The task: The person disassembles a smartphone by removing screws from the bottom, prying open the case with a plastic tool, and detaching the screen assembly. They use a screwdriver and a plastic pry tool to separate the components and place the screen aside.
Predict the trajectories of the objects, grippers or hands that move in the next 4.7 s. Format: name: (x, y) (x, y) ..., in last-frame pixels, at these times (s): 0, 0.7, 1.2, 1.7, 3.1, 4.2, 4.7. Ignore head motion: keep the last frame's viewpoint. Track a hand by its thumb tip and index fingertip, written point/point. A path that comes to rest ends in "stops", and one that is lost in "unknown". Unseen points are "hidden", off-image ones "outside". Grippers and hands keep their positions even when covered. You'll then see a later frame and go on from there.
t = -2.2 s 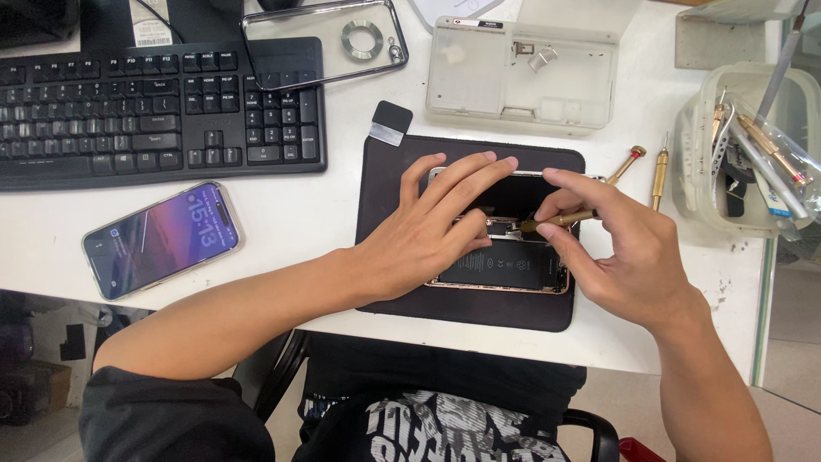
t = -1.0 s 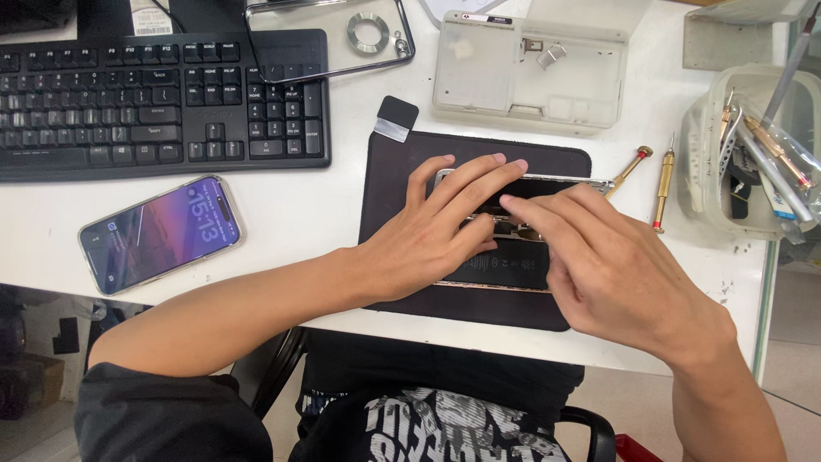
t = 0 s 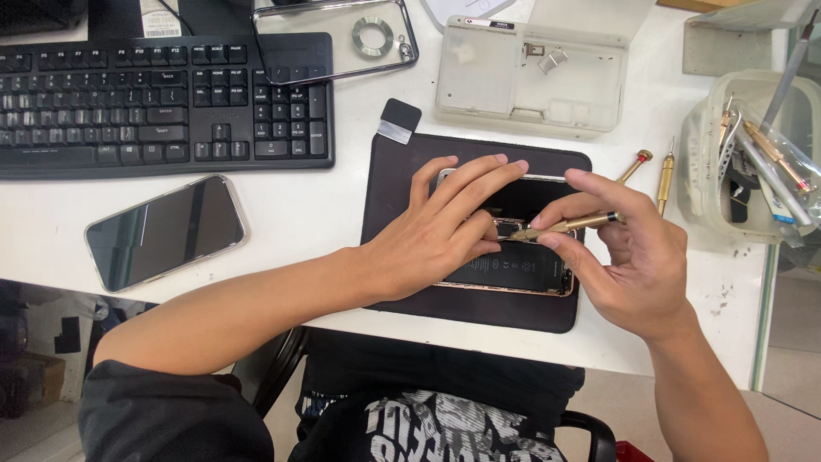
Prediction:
left hand: (494, 254)/(476, 242) (488, 250)/(480, 241) (492, 249)/(475, 239) (493, 248)/(475, 240) (485, 248)/(482, 243) (488, 255)/(472, 249) (477, 248)/(478, 246)
right hand: (546, 238)/(570, 174) (529, 234)/(540, 183) (531, 234)/(543, 183) (529, 234)/(540, 183) (509, 249)/(505, 211) (558, 245)/(584, 176) (570, 234)/(594, 166)

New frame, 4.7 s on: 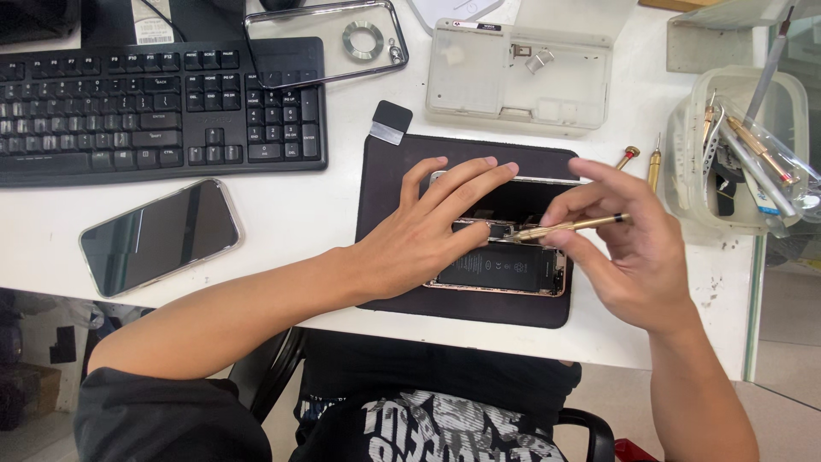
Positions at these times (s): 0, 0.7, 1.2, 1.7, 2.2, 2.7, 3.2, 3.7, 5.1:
gold screwdriver with black cap: (567, 227) hidden hidden hidden hidden hidden (611, 176) (631, 187) (609, 253)
phone screen assembly: (516, 199) (520, 202) (519, 203) (517, 202) (518, 203) (519, 205) (527, 215) (530, 213) (512, 208)
small metal bracket: (503, 232) (503, 232) (513, 233) (512, 231) (512, 232) (528, 236) (534, 196) (539, 158) (539, 158)
opened rose-gold phone body: (496, 262) (495, 260) (493, 260) (492, 259) (492, 259) (495, 261) (503, 246) (503, 245) (486, 250)
left hand: (471, 245)/(471, 243) (476, 245)/(470, 242) (473, 243)/(468, 243) (473, 245)/(467, 244) (471, 243)/(468, 243) (472, 245)/(468, 244) (466, 262)/(456, 263) (470, 265)/(457, 266) (518, 139)/(534, 131)
right hand: (560, 227)/(580, 160) (541, 253)/(526, 232) (550, 259)/(537, 240) (553, 251)/(527, 225) (549, 255)/(537, 235) (555, 255)/(544, 242) (617, 149)/(617, 142) (595, 159)/(592, 151) (575, 233)/(564, 220)

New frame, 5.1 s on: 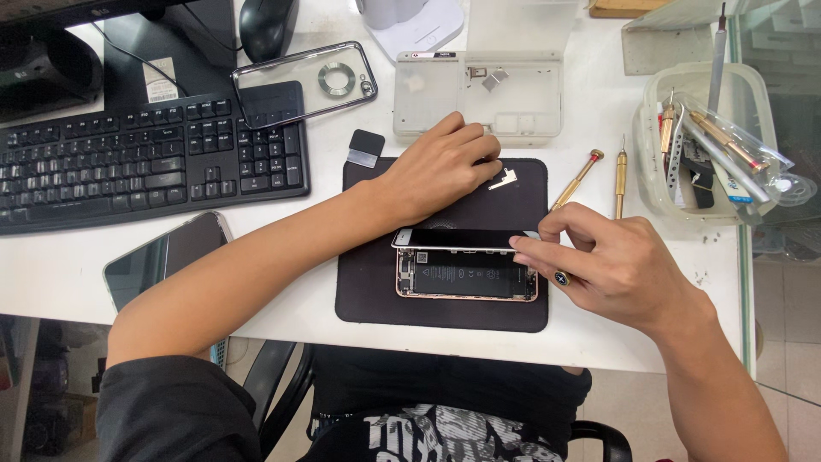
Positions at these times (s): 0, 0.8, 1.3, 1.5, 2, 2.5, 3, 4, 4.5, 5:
gold screwdriver with black cap: (562, 276) (558, 255) (505, 300) (501, 286) (494, 290) stops
left hand: (478, 175)/(492, 166) (426, 331)/(462, 238) (425, 330)/(455, 231) (419, 331)/(454, 228) stops
right hand: (532, 259)/(514, 247) (522, 235)/(516, 219) (490, 278)/(490, 270) (487, 266)/(486, 262) (482, 271)/(482, 262) stops

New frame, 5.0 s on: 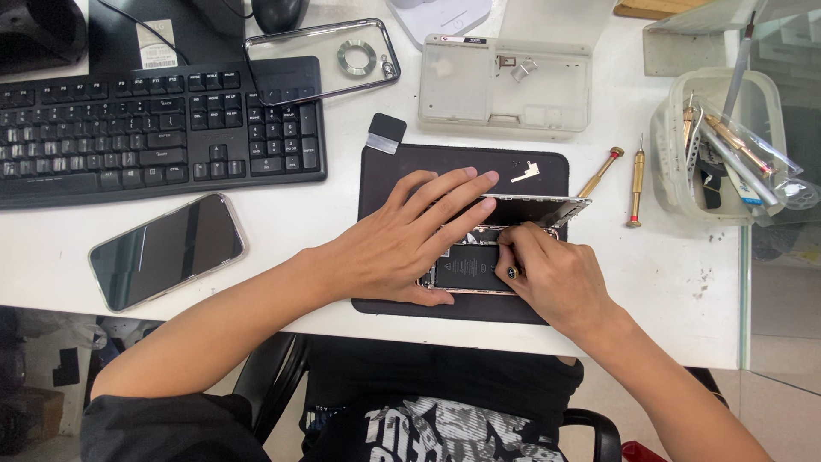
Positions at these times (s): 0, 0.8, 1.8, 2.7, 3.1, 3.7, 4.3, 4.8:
gold screwdriver with black cap: (514, 272) (586, 283) (581, 288) (586, 287) (526, 286) (482, 252) (460, 248) (456, 250)
right hand: (506, 248)/(512, 243) (562, 259)/(524, 242) (561, 261)/(520, 240) (570, 257)/(534, 240) (493, 271)/(504, 258) (449, 243)/(468, 227) (429, 238)/(453, 227) (428, 236)/(456, 222)

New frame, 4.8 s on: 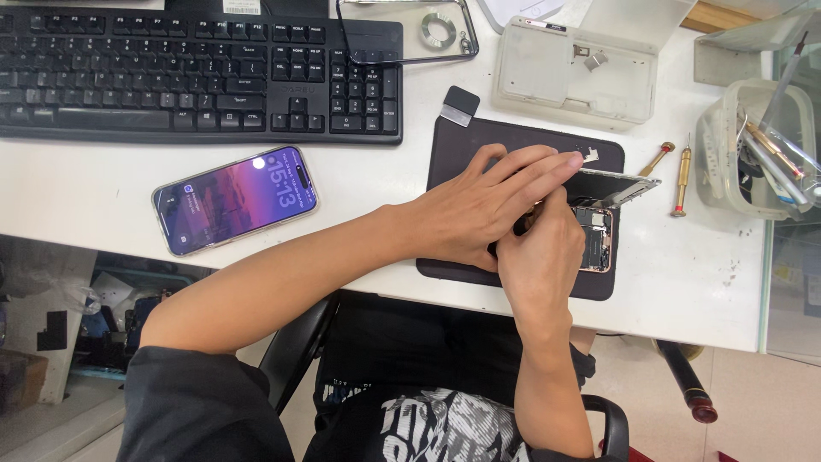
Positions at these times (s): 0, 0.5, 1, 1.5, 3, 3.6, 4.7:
gold screwdriver with black cap: (529, 219) hidden hidden hidden (672, 206) (672, 202) (814, 235)
phone screen assembly: (590, 187) (590, 188) (589, 191) (583, 191) (580, 189) (583, 186) (691, 175)
opened rose-gold phone body: (588, 237) (588, 237) (588, 237) (588, 237) (588, 237) (588, 237) (562, 227)
left hand: (504, 281)/(573, 162) (504, 277)/(572, 163) (498, 283)/(569, 167) (502, 280)/(574, 165) (515, 200)/(514, 178) (511, 180)/(503, 174) (493, 159)/(490, 163)
right hand: (503, 204)/(531, 193) (502, 208)/(530, 186) (505, 222)/(527, 193) (582, 210)/(603, 196) (629, 190)/(636, 179) (633, 186)/(642, 177) (754, 187)/(775, 180)

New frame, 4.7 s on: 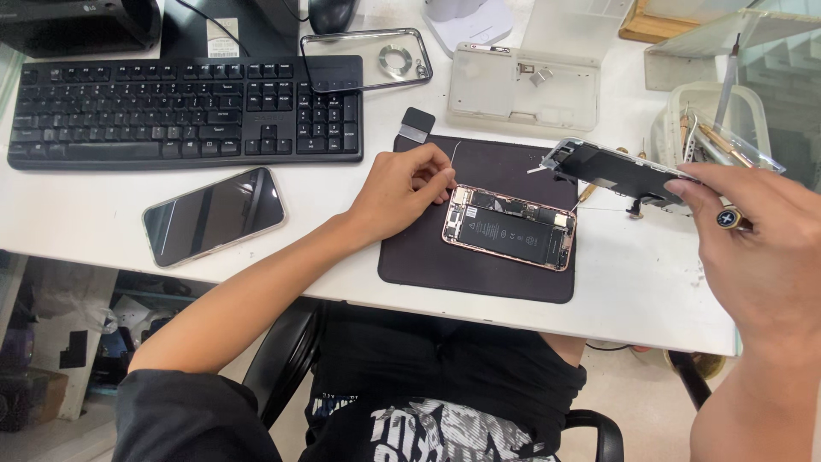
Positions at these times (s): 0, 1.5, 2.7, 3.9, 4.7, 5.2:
gold screwdriver with black cap: (732, 219) (790, 173) hidden hidden hidden hidden
phone screen assembly: (618, 173) (641, 107) (781, 108) (701, 136) (699, 132) (686, 136)
left hand: (449, 173)/(449, 177) (621, 197)/(615, 175) (541, 195)/(544, 172) (539, 87)/(532, 94) (150, 17)/(146, 5) (107, 90)/(98, 71)
right hand: (674, 180)/(690, 171) (708, 132)/(726, 121) (809, 178)/(791, 176) (752, 186)/(756, 175) (745, 184)/(745, 174) (731, 177)/(728, 177)

